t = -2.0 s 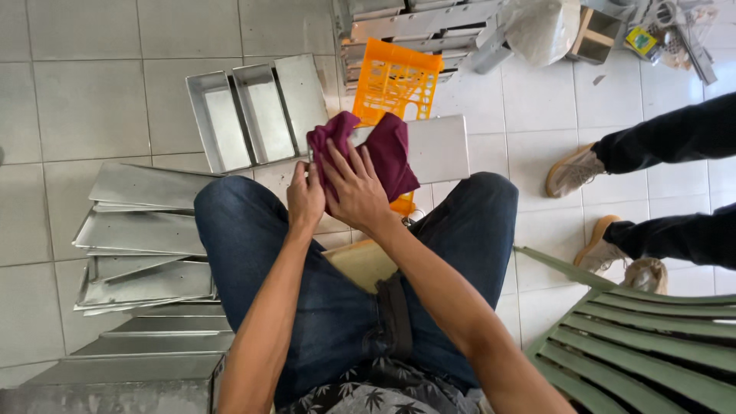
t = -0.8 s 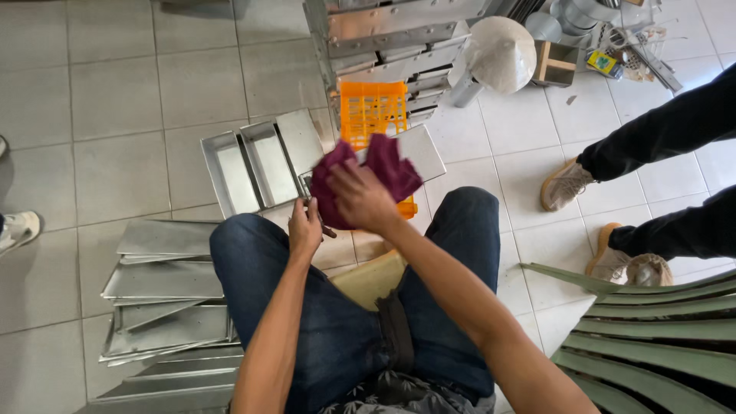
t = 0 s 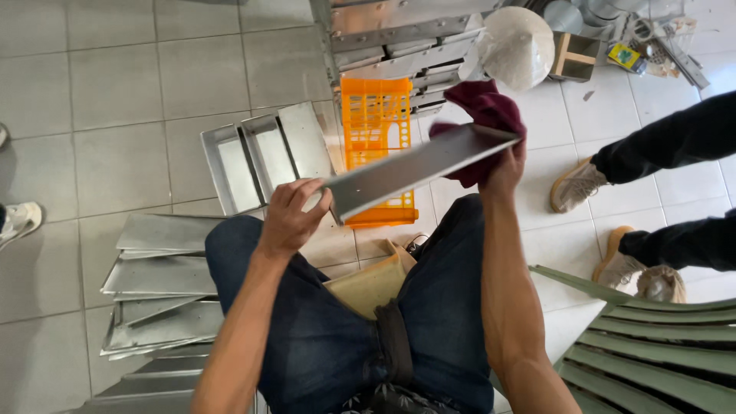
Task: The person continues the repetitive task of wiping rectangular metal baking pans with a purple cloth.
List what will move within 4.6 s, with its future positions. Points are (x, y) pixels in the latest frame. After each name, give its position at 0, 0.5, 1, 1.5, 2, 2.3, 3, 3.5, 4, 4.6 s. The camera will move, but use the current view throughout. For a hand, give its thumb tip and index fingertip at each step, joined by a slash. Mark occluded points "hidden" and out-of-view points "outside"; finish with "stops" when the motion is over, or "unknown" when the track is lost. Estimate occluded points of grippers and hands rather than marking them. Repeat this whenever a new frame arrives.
purple cloth: (483, 124) (488, 154) (412, 135) (343, 197) (349, 192) (346, 189) (294, 190) (308, 183) (314, 189) (291, 189)
flat rectangular metal pan lid: (416, 170) (382, 176) (372, 180) (390, 173) (384, 165) (391, 171) (376, 179) (383, 163) (406, 162) (388, 143)
left hand: (332, 211)/(330, 202) (321, 223)/(323, 205) (332, 212)/(332, 204) (320, 215)/(325, 211) (350, 208)/(317, 180) (369, 211)/(326, 185) (312, 188)/(328, 183) (312, 184)/(311, 189) (328, 207)/(311, 186) (299, 193)/(293, 187)
right hand: (510, 137)/(512, 127) (525, 142)/(532, 145) (410, 168)/(405, 139) (329, 237)/(310, 217) (430, 143)/(449, 138) (436, 155)/(440, 157) (432, 157)/(435, 162) (441, 148)/(446, 152) (471, 149)/(478, 155) (460, 154)/(440, 144)

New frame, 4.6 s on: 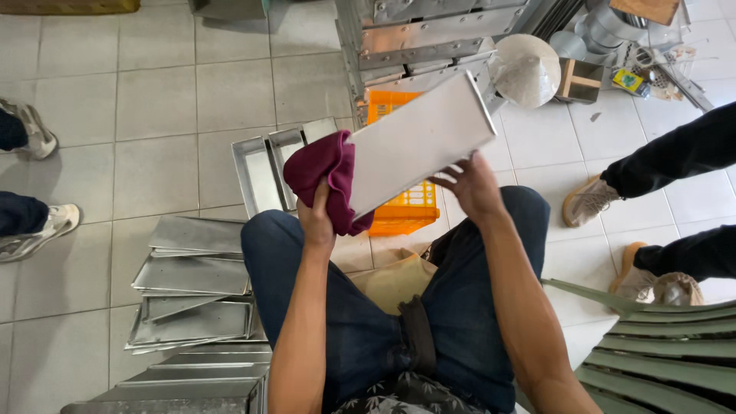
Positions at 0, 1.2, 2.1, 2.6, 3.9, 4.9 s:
purple cloth: (324, 178) (372, 211) (369, 194) (366, 181) (322, 140) (285, 133)
flat rectangular metal pan lid: (412, 140) (419, 134) (443, 135) (390, 154) (371, 183) (379, 181)
left hand: (332, 181)/(326, 177) (375, 222)/(369, 201) (375, 200)/(369, 194) (370, 179)/(360, 169) (329, 131)/(315, 125) (290, 144)/(285, 132)
right hand: (477, 153)/(457, 145) (443, 165)/(462, 139) (462, 167)/(483, 141) (423, 178)/(434, 147) (406, 197)/(410, 167) (407, 191)/(402, 160)

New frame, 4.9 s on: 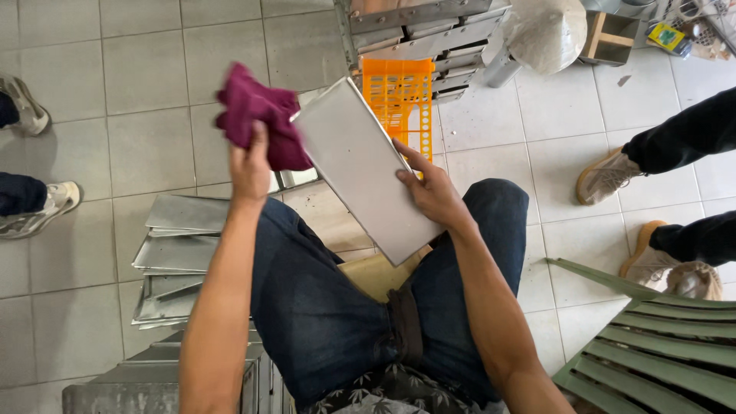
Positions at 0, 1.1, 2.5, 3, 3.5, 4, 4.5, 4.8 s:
purple cloth: (262, 118) (295, 164) (308, 104) (360, 195) (275, 170) (305, 178) (261, 160) (323, 142)
flat rectangular metal pan lid: (368, 170) (370, 92) (370, 161) (446, 104) (395, 119) (384, 136) (382, 163) (380, 179)
left hand: (267, 131)/(263, 117) (284, 146)/(264, 147) (314, 80)/(311, 80) (369, 189)/(360, 189) (231, 170)/(266, 157) (312, 173)/(300, 165) (289, 177)/(260, 164) (367, 171)/(340, 132)
right hand: (398, 180)/(393, 147) (469, 160)/(460, 156) (397, 168)/(397, 148) (471, 126)/(476, 107) (396, 169)/(373, 155) (384, 194)/(389, 131) (370, 216)/(375, 146) (364, 226)/(365, 170)

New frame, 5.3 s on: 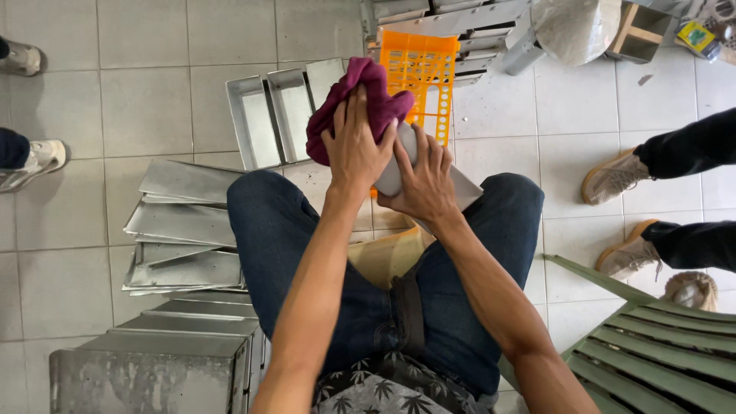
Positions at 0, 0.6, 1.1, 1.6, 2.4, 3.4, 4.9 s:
purple cloth: (357, 109) (305, 131) (319, 161) (400, 171) (401, 113) (398, 137) (410, 147)
flat rectangular metal pan lid: (403, 159) (407, 140) (428, 145) (425, 139) (425, 139) (432, 151) (89, 156)
left hand: (397, 130)/(364, 95) (313, 153)/(305, 137) (320, 167)/(302, 142) (387, 194)/(398, 172) (351, 158)/(349, 137) (359, 159)/(359, 141) outside
right hand: (381, 200)/(395, 143) (385, 184)/(420, 125) (426, 194)/(418, 143) (393, 203)/(411, 150) (366, 158)/(365, 130) (387, 184)/(383, 163) (421, 146)/(422, 132)

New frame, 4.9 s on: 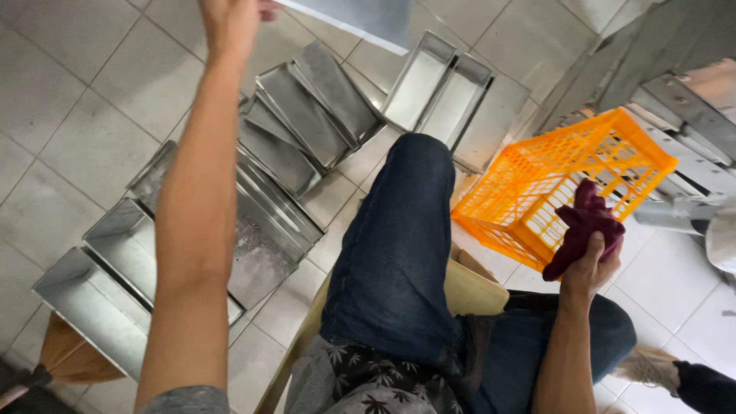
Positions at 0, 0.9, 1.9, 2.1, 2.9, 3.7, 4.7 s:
purple cloth: (584, 230) (564, 217) (578, 211) (578, 214) (566, 215) (560, 220) (554, 230)
flat rectangular metal pan lid: (351, 16) (267, 144) hidden hidden hidden hidden hidden
flat rectangular metal pan lid: (492, 122) (492, 122) (492, 122) (492, 122) (492, 122) (489, 132) (517, 104)
left hand: outside (223, 135)/(227, 132) outside (679, 65)/(668, 63) (477, 170)/(464, 149) (459, 186)/(464, 182) (496, 144)/(498, 138)
right hand: (602, 240)/(604, 226) (551, 236)/(563, 219) (538, 226)/(564, 219) (538, 229)/(561, 221) (535, 227)/(561, 226) (539, 236)/(562, 230) (535, 245)/(555, 240)

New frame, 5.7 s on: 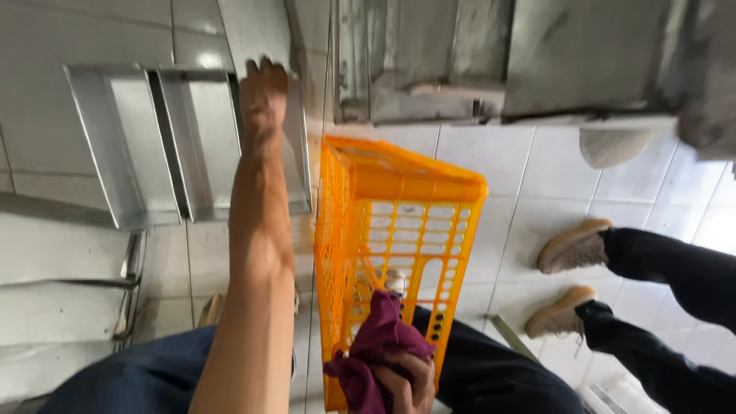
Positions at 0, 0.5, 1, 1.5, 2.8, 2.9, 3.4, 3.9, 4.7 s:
purple cloth: (379, 351) (381, 346) (377, 351) outside (407, 344) (381, 378) (424, 339) (478, 305) (469, 303)
flat rectangular metal pan lid: (258, 29) (287, 15) (203, 18) (291, 327) (396, 299) (405, 301) (400, 326) (382, 329) (396, 332)
left hand: (277, 85)/(277, 71) (302, 68)/(285, 64) (279, 120)/(285, 92) outside (295, 347)/(298, 331) (293, 343)/(297, 335) (300, 363)/(301, 346) (301, 370)/(298, 347) (316, 363)/(306, 341)
right hand: (357, 369)/(371, 369) (345, 363)/(372, 374) (357, 382)/(373, 371) outside (344, 367)/(363, 334) (318, 405)/(322, 372) (374, 356)/(384, 348) (427, 316)/(456, 301) (425, 315)/(451, 308)

